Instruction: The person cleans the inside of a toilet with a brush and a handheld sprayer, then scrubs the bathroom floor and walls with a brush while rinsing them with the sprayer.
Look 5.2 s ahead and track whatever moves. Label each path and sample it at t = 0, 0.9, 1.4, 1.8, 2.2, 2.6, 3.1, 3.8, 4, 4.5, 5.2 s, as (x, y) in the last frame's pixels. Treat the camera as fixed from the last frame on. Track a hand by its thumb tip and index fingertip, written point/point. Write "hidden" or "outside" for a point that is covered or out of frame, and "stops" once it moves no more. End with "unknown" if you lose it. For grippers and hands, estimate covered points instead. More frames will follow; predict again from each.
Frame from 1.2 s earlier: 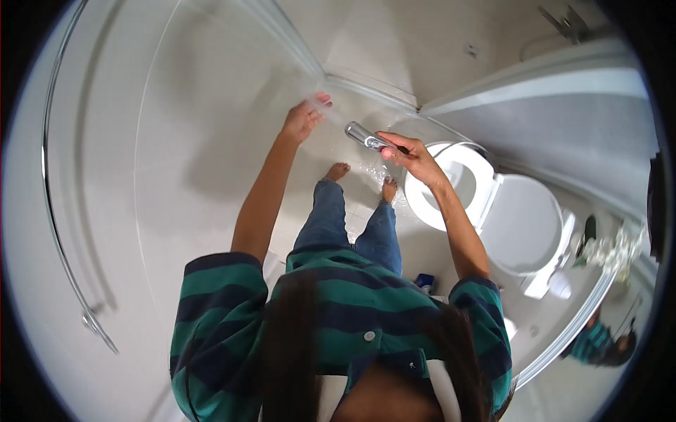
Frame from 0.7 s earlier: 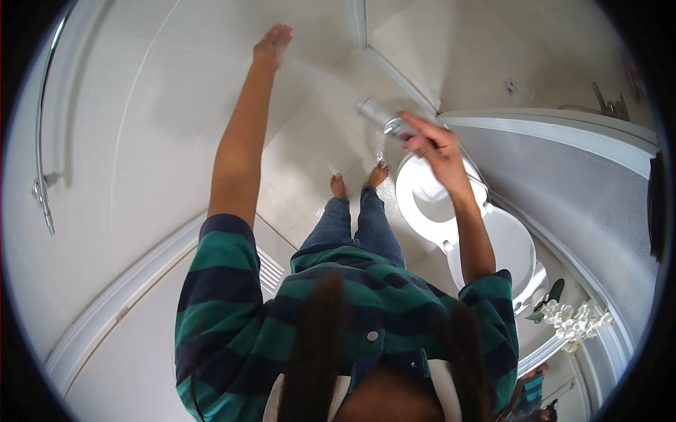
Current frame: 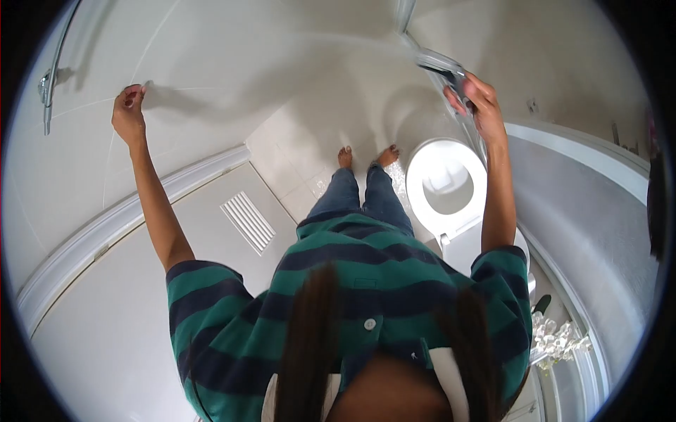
chrome handheld bidet sprayer: (452, 80) (400, 93) (378, 85) (379, 72) (382, 54) (384, 50) (392, 46) (431, 28) (436, 30) (446, 33) (455, 49)
left hand: (141, 86)/(136, 88) (192, 79)/(185, 87) (123, 77)/(150, 81) (121, 80)/(151, 83) stops
right hand: (469, 81)/(447, 67) (418, 90)/(404, 84) (393, 83)/(380, 78) (392, 70)/(379, 68) (398, 51)/(386, 55) (396, 48)/(387, 48) (399, 46)/(394, 42) (433, 28)/(434, 26) (436, 26)/(439, 26) (444, 28)/(446, 26) (456, 43)/(456, 45)

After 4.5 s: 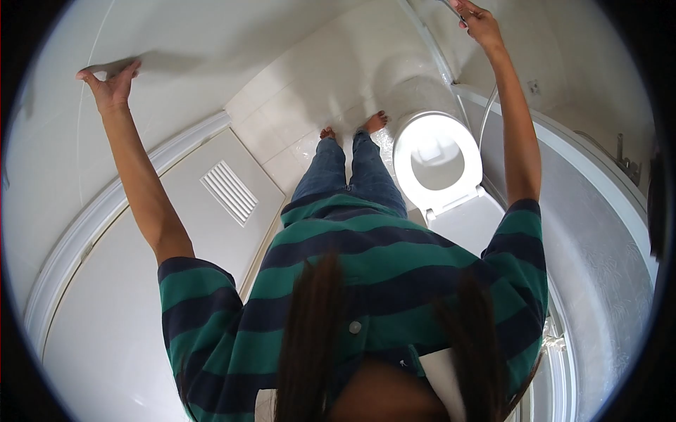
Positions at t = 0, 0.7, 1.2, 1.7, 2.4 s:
chrome handheld bidet sprayer: (456, 9) (463, 27) (480, 58) (435, 60) (478, 64)
left hand: (76, 82)/(116, 69) (76, 80)/(116, 69) (385, 13)/(388, 8) (327, 115)/(325, 109) (346, 68)/(331, 56)
right hand: (455, 4)/(457, 2) (465, 21)/(465, 22) (477, 57)/(478, 53) (430, 56)/(436, 57) (477, 57)/(472, 68)

